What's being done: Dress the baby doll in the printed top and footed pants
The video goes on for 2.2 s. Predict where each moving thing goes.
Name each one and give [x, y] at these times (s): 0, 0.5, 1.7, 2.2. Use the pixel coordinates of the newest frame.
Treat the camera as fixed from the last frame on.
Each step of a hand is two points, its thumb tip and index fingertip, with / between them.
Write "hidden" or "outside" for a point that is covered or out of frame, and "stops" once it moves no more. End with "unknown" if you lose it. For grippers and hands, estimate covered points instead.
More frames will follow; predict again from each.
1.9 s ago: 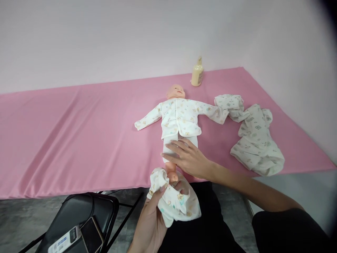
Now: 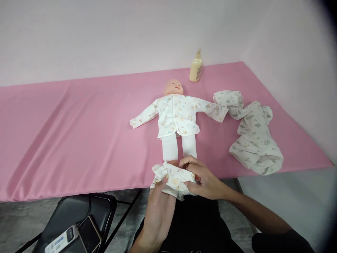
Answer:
white printed baby pants: [174, 180] [175, 179] [181, 171] [185, 175]
left hand: [166, 175]/[169, 160] [165, 187]/[167, 170] [171, 181]/[173, 166] [191, 165]/[183, 163]
right hand: [187, 185]/[179, 176] [181, 163]/[188, 164] [195, 177]/[197, 173] [201, 166]/[197, 162]

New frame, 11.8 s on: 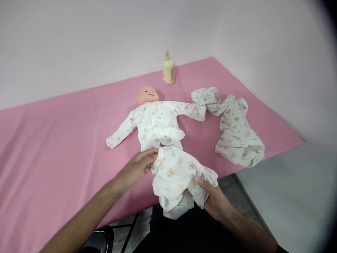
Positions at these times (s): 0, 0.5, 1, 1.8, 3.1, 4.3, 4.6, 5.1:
white printed baby pants: [179, 177] [180, 183] [180, 188] [181, 201] [195, 187] [191, 178] [194, 178] [191, 177]
left hand: [162, 157]/[165, 163] [169, 172]/[169, 172] [169, 171]/[168, 174] [179, 165]/[187, 164] [177, 159]/[188, 153] [182, 160]/[186, 154] [199, 178]/[199, 168] [188, 162]/[187, 168]
right hand: [196, 176]/[188, 161] [185, 168]/[178, 159] [191, 177]/[182, 166] [191, 195]/[185, 178] [204, 180]/[202, 167] [193, 160]/[192, 155] [197, 159]/[191, 154] [200, 161]/[193, 155]

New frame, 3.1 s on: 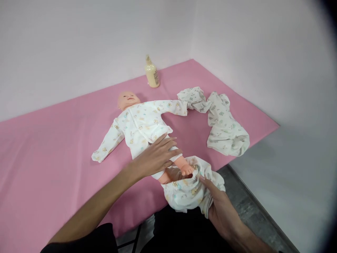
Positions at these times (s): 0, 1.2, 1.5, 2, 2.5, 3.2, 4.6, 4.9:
white printed baby pants: [193, 186] [188, 178] [190, 177] [188, 176] [184, 173] [184, 173] [182, 170] [183, 170]
left hand: [172, 161]/[182, 153] [176, 162]/[179, 155] [195, 176]/[194, 166] [182, 162]/[183, 168] [167, 148]/[166, 154] [171, 152]/[170, 153] [161, 148]/[164, 145] [157, 145]/[160, 141]
right hand: [200, 177]/[197, 165] [187, 159]/[186, 155] [191, 158]/[185, 154] [194, 160]/[187, 154] [190, 162]/[183, 156] [194, 168]/[187, 162] [184, 164]/[183, 159] [190, 170]/[186, 165]

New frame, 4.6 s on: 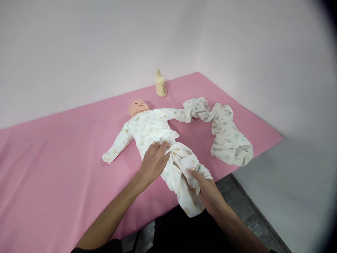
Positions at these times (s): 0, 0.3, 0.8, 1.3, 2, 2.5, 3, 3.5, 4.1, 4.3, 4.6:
white printed baby pants: [185, 176] [186, 175] [191, 179] [186, 178] [186, 178] [186, 180] [178, 180] [175, 178] stops
left hand: [166, 152]/[169, 150] [163, 150]/[166, 146] [185, 170]/[187, 171] [173, 155]/[175, 159] [157, 181]/[154, 167] [165, 185]/[163, 187] [145, 161]/[144, 164] [136, 158]/[135, 153] [138, 159]/[139, 145] [138, 159]/[137, 144] [132, 151]/[135, 148]
right hand: [188, 169]/[187, 164] [194, 175]/[190, 171] [196, 168]/[189, 167] [199, 179]/[192, 171] [188, 148]/[185, 142] [182, 155]/[174, 143] [179, 153]/[184, 152] [179, 140]/[173, 138] [169, 128]/[169, 132] [168, 124]/[169, 127] [168, 124]/[166, 124]

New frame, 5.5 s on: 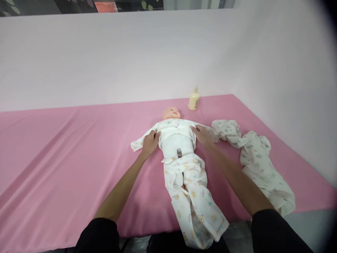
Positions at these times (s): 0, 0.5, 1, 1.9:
left hand: [159, 133]/[157, 139] [162, 151]/[161, 151] [157, 147]/[157, 147] [166, 161]/[162, 161]
right hand: [192, 127]/[198, 134] [194, 147]/[200, 150] unknown

